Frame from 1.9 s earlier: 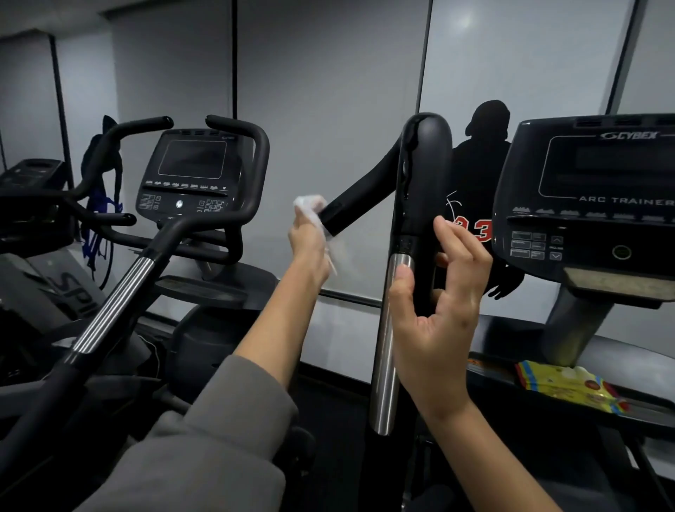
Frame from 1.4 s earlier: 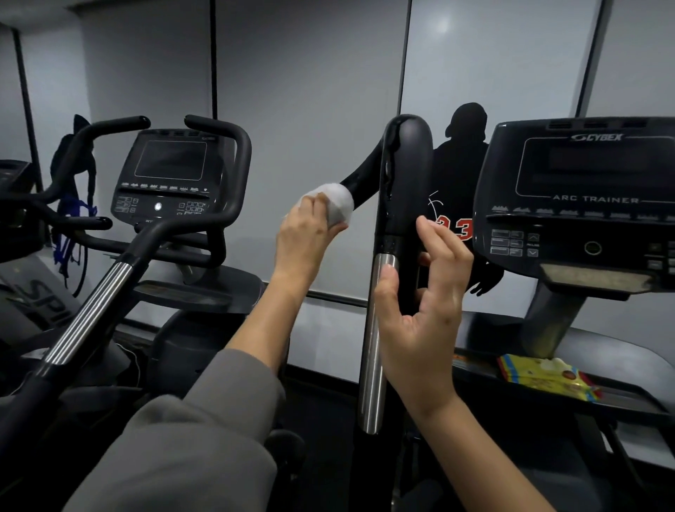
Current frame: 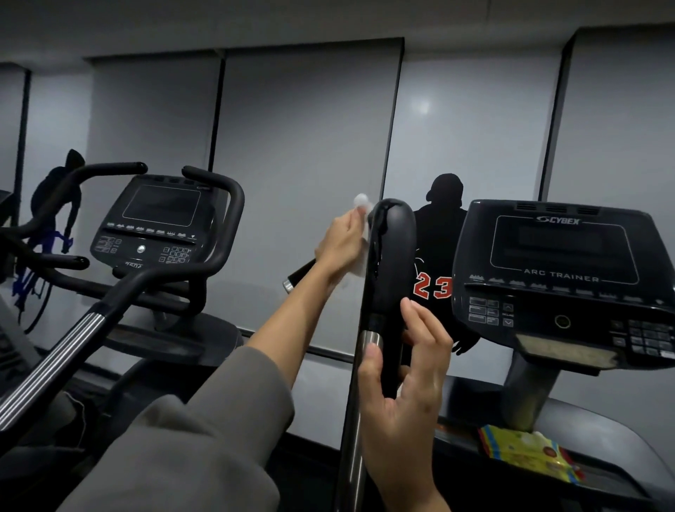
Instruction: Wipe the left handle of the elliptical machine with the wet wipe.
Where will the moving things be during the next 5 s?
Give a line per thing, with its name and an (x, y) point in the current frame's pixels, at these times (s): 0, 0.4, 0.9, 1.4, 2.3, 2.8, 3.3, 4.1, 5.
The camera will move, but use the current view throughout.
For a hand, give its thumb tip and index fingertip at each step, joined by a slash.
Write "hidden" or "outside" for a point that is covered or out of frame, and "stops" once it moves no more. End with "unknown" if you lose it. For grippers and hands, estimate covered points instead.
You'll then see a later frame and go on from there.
white wet wipe: (362, 220) (347, 214) (367, 195) (317, 254) (399, 191) (430, 204) (500, 262) (406, 224) (384, 203)
left hand: (365, 197)/(373, 230) (334, 186)/(364, 209) (366, 193)/(392, 209) (288, 229)/(310, 229) (405, 185)/(410, 214) (413, 181)/(436, 220) (407, 228)/(374, 218) (404, 240)/(395, 273) (393, 237)/(394, 266)
right hand: (376, 344)/(404, 296) (372, 345)/(401, 296) (372, 342)/(403, 297) (375, 343)/(401, 299) (374, 342)/(402, 298) (454, 284)/(469, 264) (497, 251)/(496, 260) (397, 247)/(384, 222) (406, 192)/(375, 202)

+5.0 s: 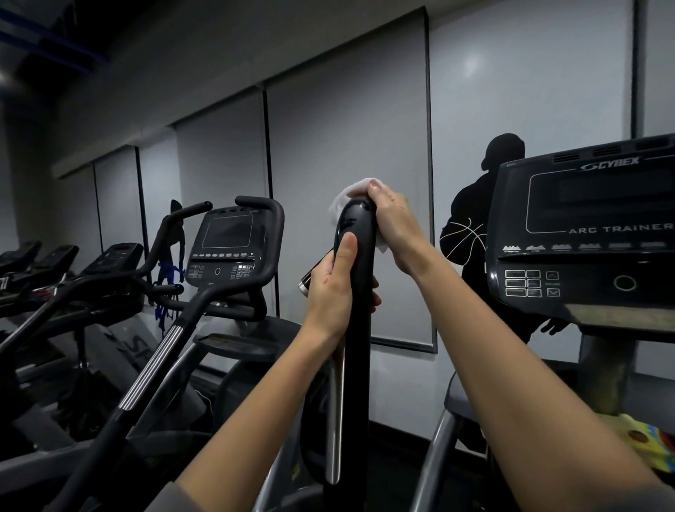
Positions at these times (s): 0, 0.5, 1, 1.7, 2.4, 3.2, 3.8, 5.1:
white wet wipe: (354, 201) (347, 210) (348, 219) (429, 228) (368, 235) (405, 277) (366, 275) (364, 267)
left hand: (349, 232)/(371, 256) (322, 234)/(375, 257) (346, 214)/(349, 224) (333, 268)/(331, 265) (377, 339)/(370, 340) (381, 328)/(369, 338) (326, 300)/(334, 300) (291, 336)/(345, 352)
right hand: (372, 187)/(347, 202) (355, 224)/(347, 193) (340, 262)/(328, 254) (441, 175)/(437, 185) (318, 270)/(325, 279) (408, 267)/(414, 263) (361, 282)/(345, 302) (341, 265)/(364, 260)

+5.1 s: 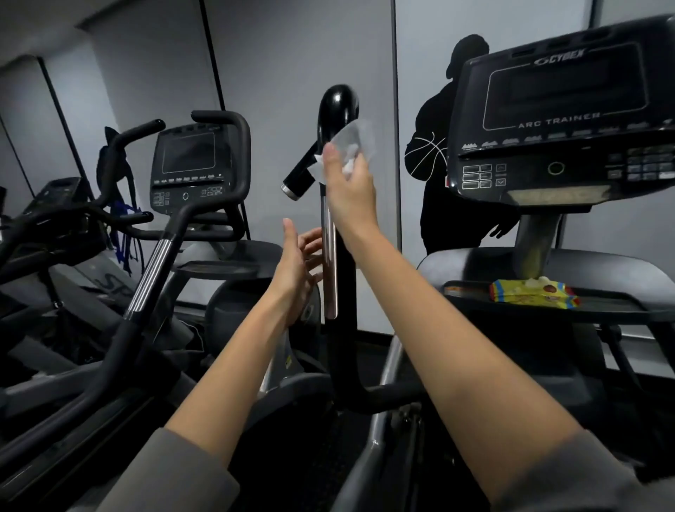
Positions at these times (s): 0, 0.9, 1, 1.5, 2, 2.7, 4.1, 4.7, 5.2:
white wet wipe: (346, 151) (329, 306) (279, 339) (312, 256) (337, 169) (322, 200) (340, 139) (321, 165) (362, 246)
left hand: (287, 218)/(333, 230) (289, 256)/(292, 277) (266, 287)/(263, 302) (291, 201)/(307, 211) (359, 141)/(313, 126) (280, 108)/(295, 117) (365, 179)/(361, 171) (335, 159)/(352, 176) (321, 222)/(354, 246)
right hand: (327, 146)/(345, 147) (368, 239)/(359, 255) (359, 265)/(364, 268) (335, 293)/(331, 306) (333, 296)/(328, 304) (331, 295)/(323, 294) (335, 291)/(330, 292) (334, 298)/(328, 294) (335, 296)/(328, 299)

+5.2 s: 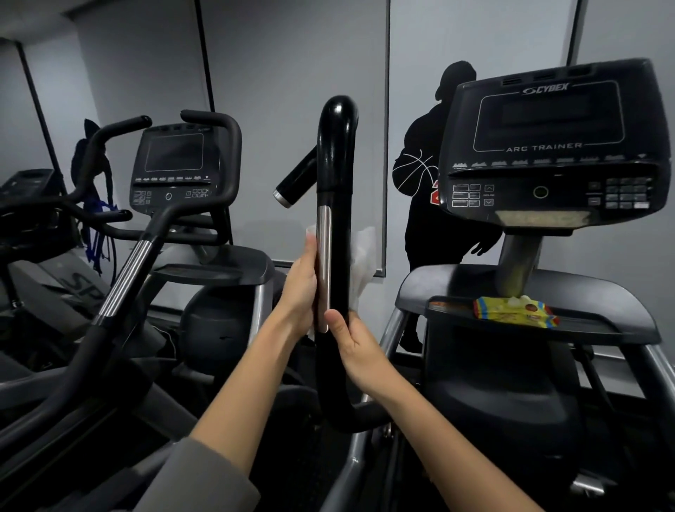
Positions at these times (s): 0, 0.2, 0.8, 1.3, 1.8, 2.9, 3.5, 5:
white wet wipe: (356, 259) (298, 250) (341, 236) (297, 308) (391, 284) (332, 256) (336, 258) (329, 374)
left hand: (316, 232)/(348, 257) (276, 220)/(323, 217) (355, 230)/(339, 233) (308, 274)/(319, 297) (362, 227)/(363, 216) (331, 223)/(336, 222) (343, 243)/(347, 257) (319, 247)/(344, 264)
right hand: (328, 309)/(319, 311) (326, 309)/(320, 315) (326, 307)/(319, 300) (360, 293)/(353, 309) (382, 243)/(368, 257) (322, 245)/(323, 260) (342, 233)/(330, 244) (306, 394)/(322, 377)

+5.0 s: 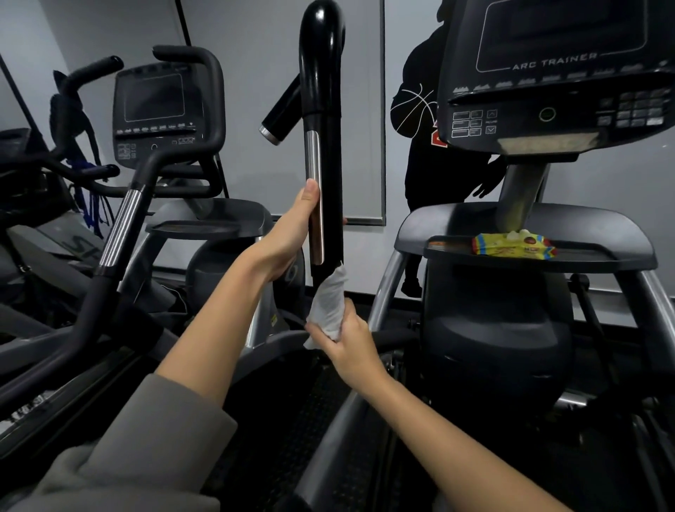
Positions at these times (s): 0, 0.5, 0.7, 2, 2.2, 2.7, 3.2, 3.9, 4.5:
white wet wipe: (328, 306) (327, 222) (324, 262) (361, 259) (343, 200) (328, 170) (321, 210) (302, 195) (347, 232)
left hand: (309, 178)/(337, 198) (312, 181)/(340, 216) (311, 179)/(347, 223) (323, 186)/(319, 186) (327, 163)/(333, 149) (314, 167)/(326, 158) (304, 173)/(311, 163) (302, 173)/(291, 168) (330, 166)/(336, 181)
right hand: (307, 324)/(322, 310) (318, 223)/(324, 227) (304, 268)/(330, 271) (369, 222)/(365, 202) (334, 169)/(339, 150) (341, 176)/(320, 145) (328, 243)/(327, 188) (344, 151)/(295, 192) (362, 203)/(342, 211)

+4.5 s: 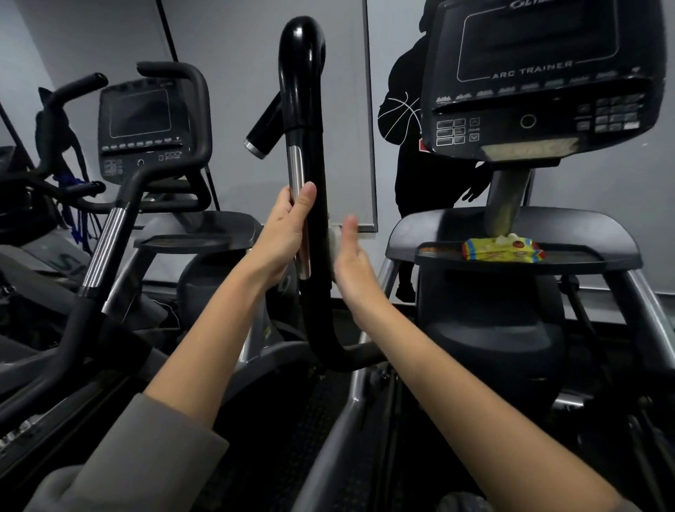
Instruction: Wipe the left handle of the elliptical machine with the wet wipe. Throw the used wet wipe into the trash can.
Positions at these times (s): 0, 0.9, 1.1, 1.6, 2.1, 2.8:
white wet wipe: (334, 245) (330, 338) (331, 350) (461, 388) (511, 489) (500, 497)
left hand: (314, 181)/(321, 195) (310, 185)/(320, 199) (312, 184)/(321, 200) (444, 348)/(457, 324) (490, 469)/(487, 467) (483, 498)/(486, 496)
right hand: (348, 216)/(329, 224) (299, 342)/(328, 317) (305, 362)/(328, 345) (462, 399)/(447, 381) (528, 489)/(524, 479) (524, 504)/(512, 492)

